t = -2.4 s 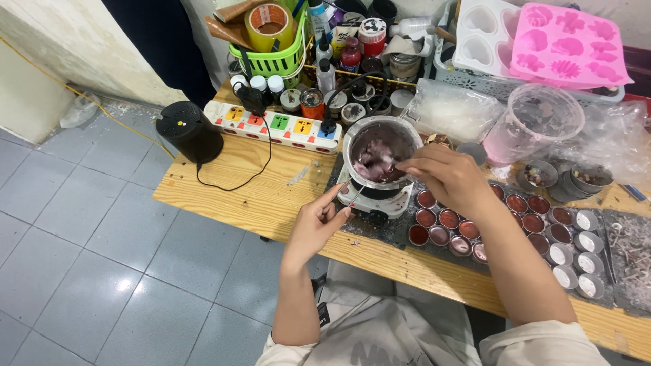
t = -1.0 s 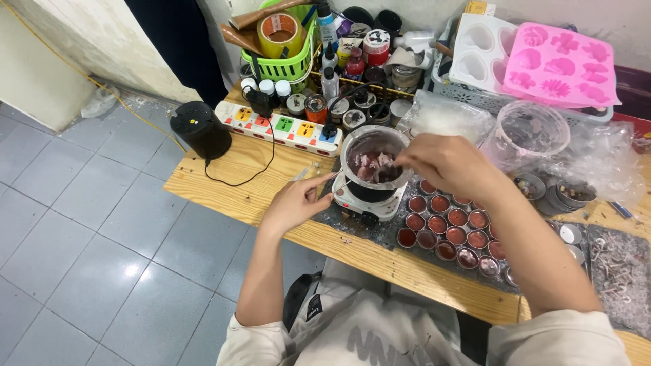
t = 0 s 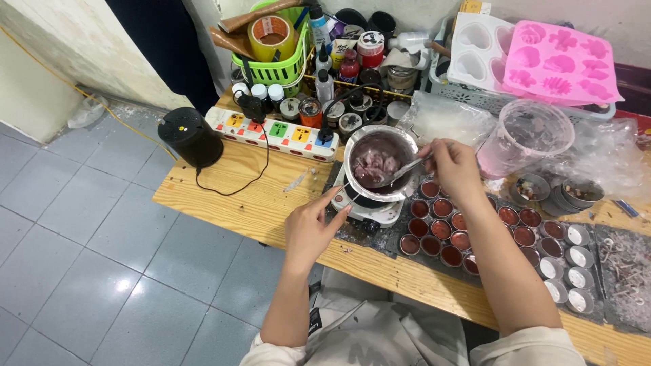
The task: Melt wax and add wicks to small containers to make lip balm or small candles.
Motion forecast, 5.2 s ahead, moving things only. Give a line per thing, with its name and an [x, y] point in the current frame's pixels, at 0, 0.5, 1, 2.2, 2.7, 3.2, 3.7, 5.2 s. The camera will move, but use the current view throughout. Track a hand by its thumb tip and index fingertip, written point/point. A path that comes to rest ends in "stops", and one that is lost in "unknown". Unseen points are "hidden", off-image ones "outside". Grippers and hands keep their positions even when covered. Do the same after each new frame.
metal spoon: [409, 167] [413, 159] [417, 164] [416, 164] [415, 166] [421, 163] [414, 154] [406, 171]
right hand: [435, 140]/[422, 155] [429, 158]/[424, 156] [431, 145]/[424, 156] [448, 147]/[439, 154] [430, 156]/[426, 158] [450, 135]/[438, 153] [461, 130]/[450, 145] [425, 152]/[414, 159]

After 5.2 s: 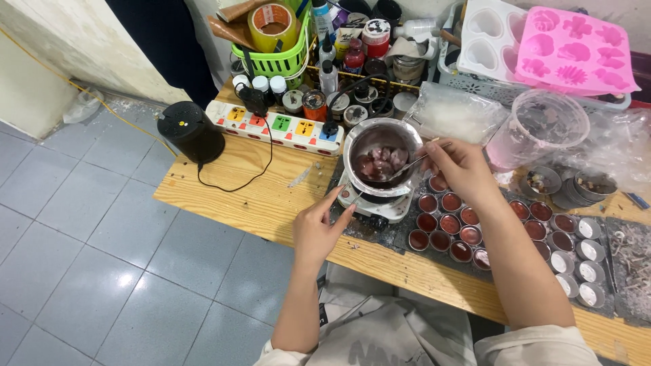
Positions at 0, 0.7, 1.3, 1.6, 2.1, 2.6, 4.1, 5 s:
metal spoon: [412, 165] [395, 166] [408, 170] [405, 171] [413, 162] [410, 165] [375, 143] [398, 143]
left hand: [354, 209]/[341, 186] [356, 213]/[344, 187] [348, 208]/[328, 179] [341, 202]/[327, 182] [344, 205]/[332, 186] [346, 206]/[334, 185] [354, 205]/[339, 192] [355, 206]/[340, 193]
right hand: [432, 145]/[421, 153] [415, 179]/[402, 168] [422, 176]/[414, 167] [423, 179]/[412, 170] [427, 170]/[420, 161] [421, 167]/[415, 160] [365, 112]/[378, 117] [393, 124]/[407, 131]

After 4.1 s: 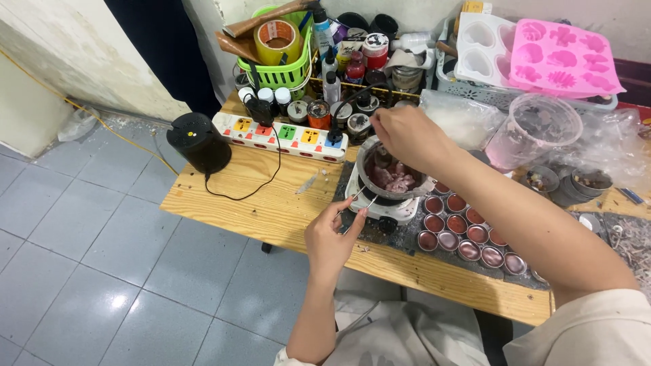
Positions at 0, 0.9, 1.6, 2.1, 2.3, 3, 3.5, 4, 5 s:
metal spoon: [382, 150] [405, 149] [400, 152] [413, 160] [418, 161] [411, 152] [418, 147] [412, 148] [469, 141]
right hand: [372, 121]/[385, 126] [400, 132]/[413, 138] [421, 153]/[405, 146] [435, 166]/[414, 155] [448, 168]/[419, 156] [435, 160]/[419, 149] [444, 169]/[428, 151] [442, 169]/[422, 150] [510, 144]/[495, 143]

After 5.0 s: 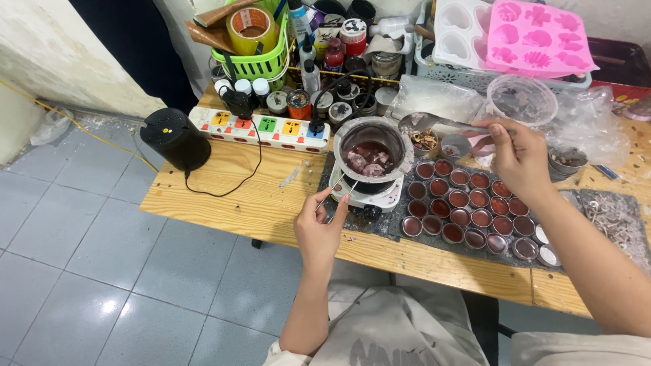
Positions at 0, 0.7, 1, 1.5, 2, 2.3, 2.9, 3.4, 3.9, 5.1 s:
metal spoon: [451, 124] [451, 151] [450, 163] [438, 181] [410, 138] [397, 161] [396, 157] [385, 140] [386, 136] [397, 140]
left hand: [347, 199]/[331, 191] [348, 201]/[331, 193] [349, 203]/[333, 194] [352, 205]/[337, 196] [352, 206]/[335, 198] [353, 207]/[336, 198] [337, 187]/[321, 173] [330, 171]/[326, 153] [330, 171]/[327, 151] [335, 173]/[334, 155]
right hand: [491, 125]/[477, 125] [490, 161]/[477, 157] [484, 180]/[474, 173] [463, 204]/[456, 194] [439, 144]/[430, 141] [404, 158]/[413, 157] [406, 144]/[399, 144] [387, 126]/[389, 122] [390, 125]/[396, 123] [405, 137]/[401, 133]

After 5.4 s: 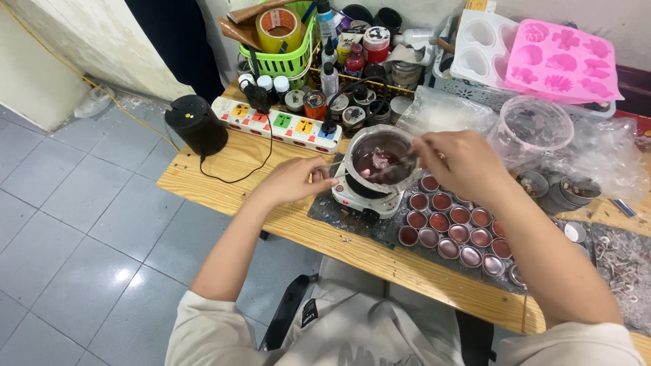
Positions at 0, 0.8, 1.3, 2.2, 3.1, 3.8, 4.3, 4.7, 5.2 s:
metal spoon: [406, 163] [415, 179] [397, 165] [408, 171] [405, 168] [407, 159] [405, 172] [406, 164] [406, 166]
left hand: [338, 186]/[324, 181] [351, 213]/[334, 214] stops
right hand: [414, 149]/[411, 153] [441, 166]/[434, 192] [413, 174]/[405, 163] [428, 147]/[421, 164] [420, 146]/[418, 158] [440, 138]/[434, 149] [424, 156]/[421, 165] [437, 153]/[420, 160] [426, 163]/[416, 164]

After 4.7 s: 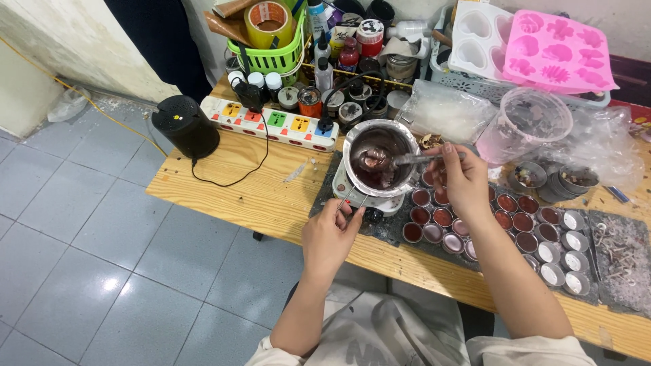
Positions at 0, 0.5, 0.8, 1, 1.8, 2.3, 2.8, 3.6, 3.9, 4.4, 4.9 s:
metal spoon: [417, 159] [422, 162] [414, 158] [411, 168] [409, 149] [411, 171] [406, 154] [407, 159] [407, 173] [404, 156] [404, 156]
left hand: [363, 211]/[346, 213] [363, 210]/[346, 213] [363, 210]/[347, 213] [363, 211]/[346, 213] [362, 209]/[345, 212] [358, 207]/[345, 207] [346, 198]/[336, 178] [348, 200]/[339, 178] [347, 199]/[338, 176] [349, 198]/[329, 172] [523, 249]/[530, 221]
right hand: [447, 146]/[429, 154] [440, 158]/[430, 159] [436, 155]/[428, 159] [438, 148]/[425, 160] [453, 145]/[435, 147] [425, 174]/[421, 171] [415, 161]/[415, 159] [415, 159]/[412, 158] [422, 157]/[417, 162] [446, 142]/[458, 115] outside

